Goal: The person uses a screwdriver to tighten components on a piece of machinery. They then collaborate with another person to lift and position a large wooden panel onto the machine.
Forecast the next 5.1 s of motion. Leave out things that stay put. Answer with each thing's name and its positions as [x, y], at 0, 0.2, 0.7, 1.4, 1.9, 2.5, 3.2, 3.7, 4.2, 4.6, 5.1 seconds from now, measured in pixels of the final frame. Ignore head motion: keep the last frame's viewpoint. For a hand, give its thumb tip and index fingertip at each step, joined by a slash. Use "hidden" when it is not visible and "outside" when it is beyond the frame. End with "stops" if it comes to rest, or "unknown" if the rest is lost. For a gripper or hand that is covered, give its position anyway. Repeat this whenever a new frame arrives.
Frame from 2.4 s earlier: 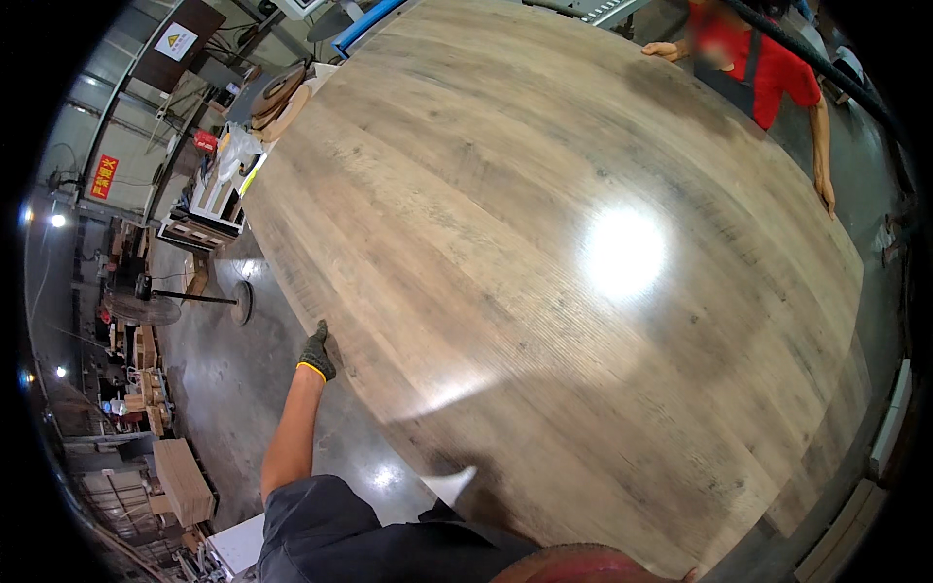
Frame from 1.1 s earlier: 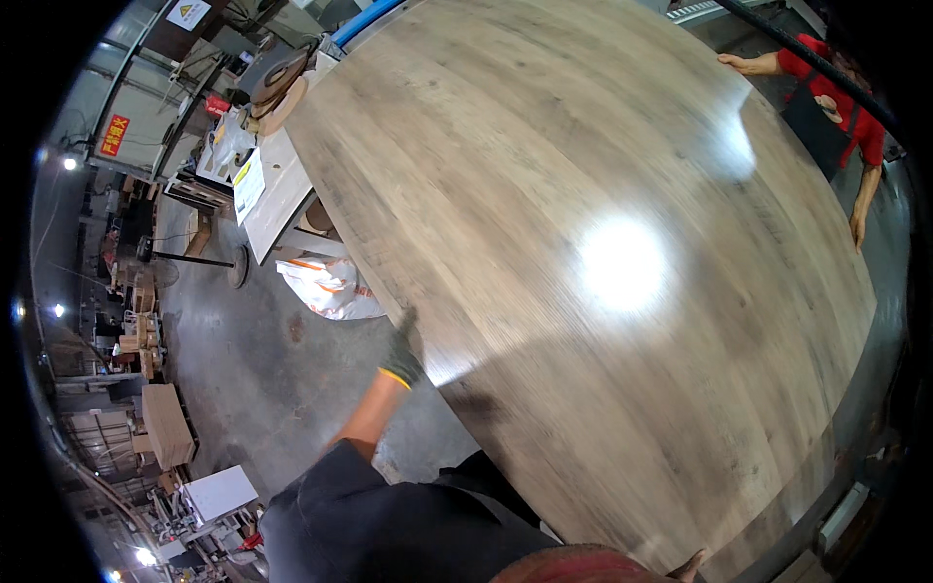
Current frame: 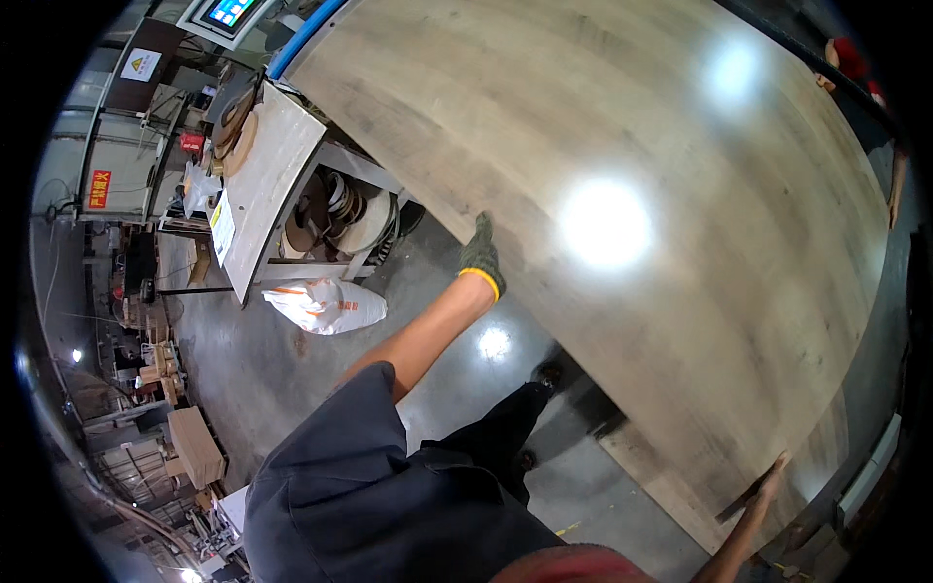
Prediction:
large wood-grain panel: [656, 189] [682, 190] [743, 157] hidden hidden hidden hidden hidden hidden hidden hidden
large wood-grain panel: [714, 488] [714, 488] [714, 488] [714, 488] [714, 488] [692, 482] [713, 471] [687, 470] [684, 479] [690, 498] [717, 518]
left hand: [485, 221]/[509, 224] [530, 247]/[532, 221] [571, 207]/[562, 195] [460, 418]/[459, 409] [543, 377]/[547, 362] [604, 425]/[601, 407] [609, 421]/[601, 413] [626, 406]/[616, 405] [607, 382]/[598, 385] [576, 393]/[567, 386] [545, 416]/[542, 418]
right hand: [782, 461]/[773, 455] [795, 451]/[790, 451] [794, 411]/[780, 420] [710, 437]/[703, 435] [590, 487]/[582, 487] [617, 489]/[610, 484] [634, 476]/[629, 472] [637, 437]/[646, 445] [617, 449]/[613, 448] [665, 524]/[657, 509] [662, 537]/[664, 528]

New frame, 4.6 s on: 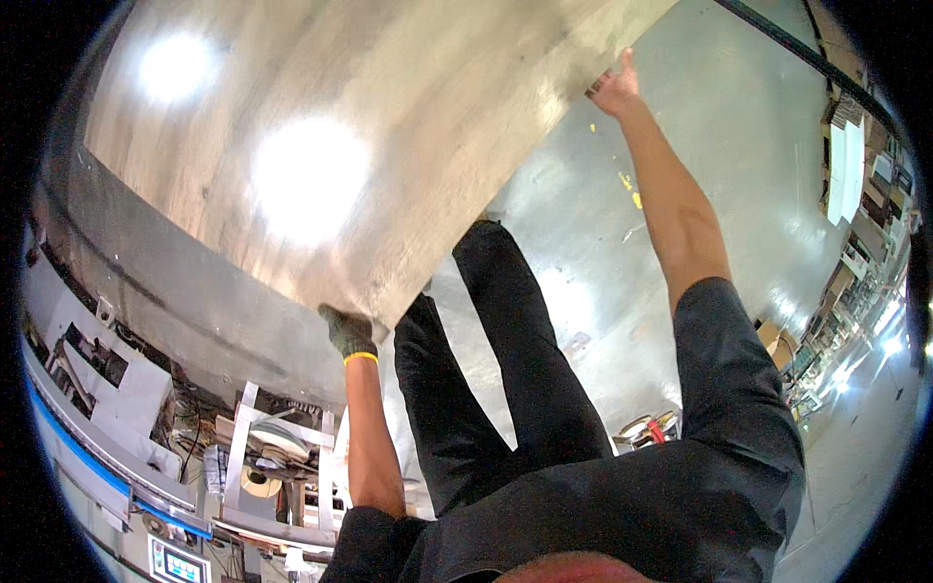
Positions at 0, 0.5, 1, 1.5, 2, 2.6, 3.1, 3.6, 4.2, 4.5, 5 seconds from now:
large wood-grain panel: [379, 102] [97, 182] hidden hidden outside outside outside outside [296, 554] outside [303, 579]
left hand: [322, 303]/[333, 294] [337, 374]/[356, 354] [298, 471]/[315, 455] [288, 544]/[274, 539] [292, 545]/[284, 539] [370, 518]/[368, 497] [366, 527]/[360, 505] [383, 511]/[380, 503] [407, 526]/[401, 501] [395, 533]/[390, 511] [382, 537]/[382, 520]
right hand: [621, 51]/[591, 61] [643, 68]/[623, 59] [630, 100]/[597, 95] [468, 199]/[415, 208] [393, 395]/[379, 391] [377, 497]/[375, 483] [451, 420]/[464, 402] [655, 220]/[644, 192] [732, 412]/[712, 341] [704, 426]/[689, 366] [702, 465]/[693, 410]

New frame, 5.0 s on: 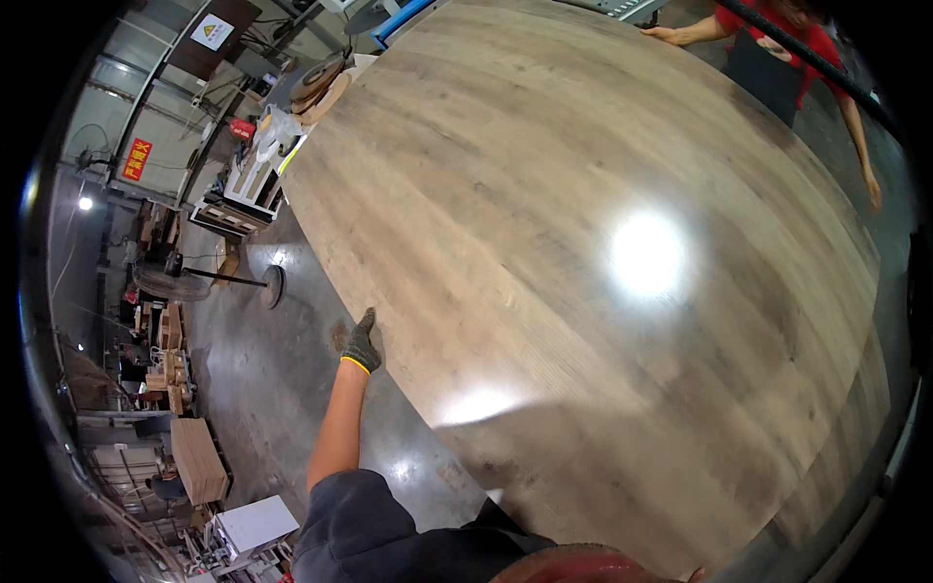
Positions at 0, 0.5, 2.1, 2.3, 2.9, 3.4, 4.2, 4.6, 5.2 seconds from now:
large wood-grain panel: [598, 262] [606, 257] [646, 169] [643, 155] [669, 130] [695, 120] [727, 78] [779, 3] [779, 3]
left hand: [368, 310]/[378, 312] [348, 305]/[368, 313] [472, 204]/[485, 210] [550, 230]/[552, 231] [600, 175]/[610, 186] [638, 125]/[645, 144] [668, 86]/[668, 106] [649, 147]/[649, 152] [540, 369]/[534, 373]
right hand: [687, 582]/[693, 561] [691, 579]/[678, 575] [817, 439]/[795, 443] [829, 402]/[809, 413] [846, 355]/[830, 370] [859, 321]/[848, 340] [858, 269]/[848, 282] [808, 317]/[809, 312] [693, 414]/[679, 429]

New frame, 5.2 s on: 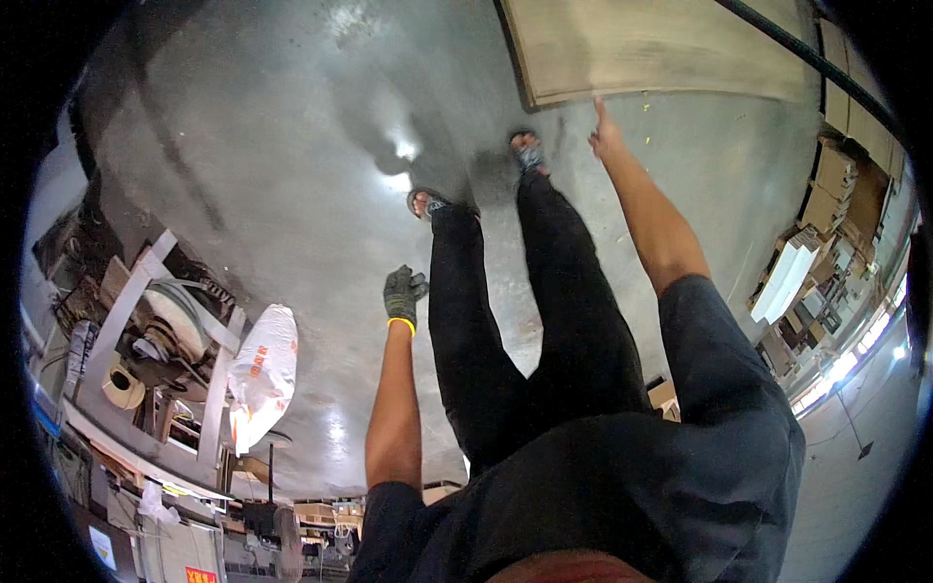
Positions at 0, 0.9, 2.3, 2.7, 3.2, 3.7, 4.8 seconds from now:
large wood-grain panel: [656, 36] [652, 75] outside hidden hidden [119, 419] [159, 366]
left hand: [404, 267]/[405, 275] [577, 129]/[563, 120] [446, 270]/[452, 264] [305, 376]/[261, 365] [255, 488]/[231, 472] [214, 483]/[200, 473] [336, 466]/[329, 429]
right hand: [597, 99]/[596, 115] [615, 130]/[609, 135] [737, 145]/[715, 142] [724, 143]/[697, 132] [701, 173]/[667, 165] [552, 265]/[506, 266] [545, 358]/[504, 341]

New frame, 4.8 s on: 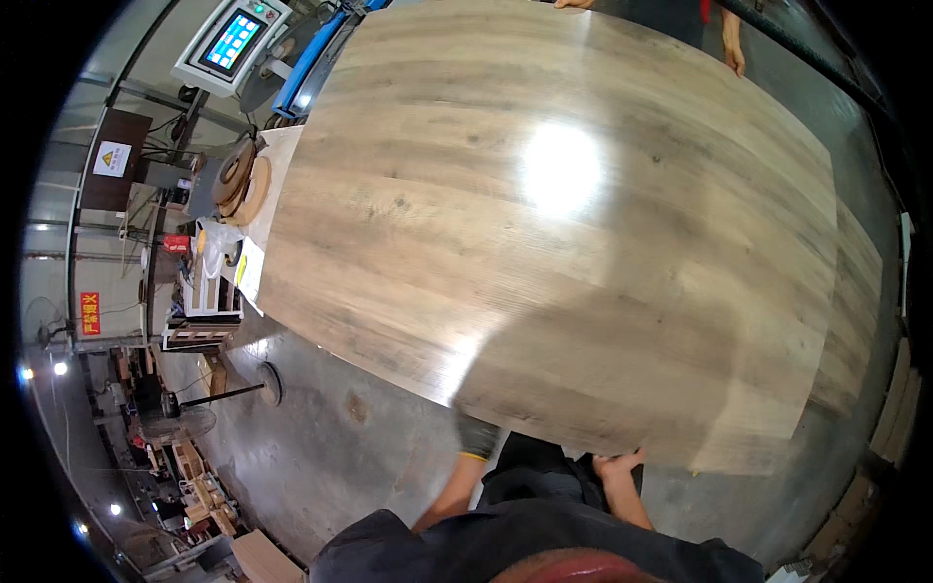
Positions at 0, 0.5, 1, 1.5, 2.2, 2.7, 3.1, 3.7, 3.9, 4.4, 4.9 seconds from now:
large wood-grain panel: [561, 233] [594, 261] [586, 274] [579, 266] [589, 264] [595, 240] [607, 200] [609, 160] [619, 128] [637, 89] [639, 67]
left hand: [460, 404]/[477, 385] [455, 401]/[487, 392] [426, 400]/[455, 392] [372, 361]/[385, 353] [365, 349]/[380, 352] [372, 320]/[388, 321] [393, 275]/[410, 274] [413, 222]/[429, 225] [462, 200]/[467, 198] [527, 152]/[530, 154] [547, 96]/[556, 109]
right hand: [643, 439]/[622, 422] [767, 439]/[782, 445] [771, 487]/[757, 482] unknown

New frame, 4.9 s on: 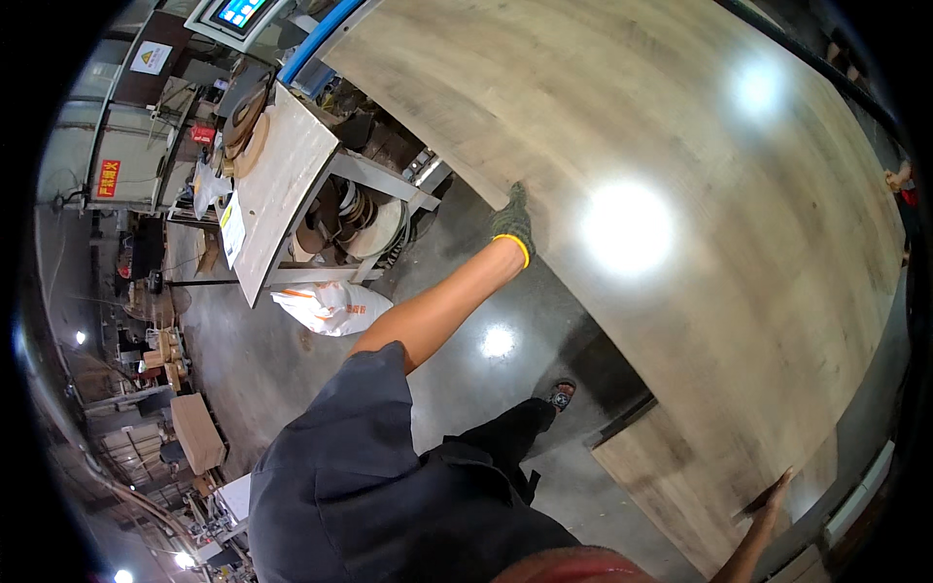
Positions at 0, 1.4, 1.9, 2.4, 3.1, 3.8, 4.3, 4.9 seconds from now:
large wood-grain panel: [692, 481] [692, 481] [676, 501] [689, 485] [729, 531] [735, 578] [537, 576] [457, 337]
left hand: [522, 182]/[536, 195] [590, 388]/[593, 389] [609, 411]/[595, 416] [622, 401]/[609, 410] [526, 401]/[521, 397] [491, 450]/[470, 427] [342, 313]/[342, 301] [286, 335]/[301, 327]
right hand: [792, 469]/[784, 468] [605, 475]/[598, 474] [624, 501]/[617, 496] [667, 509]/[663, 498] [640, 542]/[637, 523] [664, 537]/[660, 523] [622, 528]/[616, 506] [468, 488]/[460, 461]

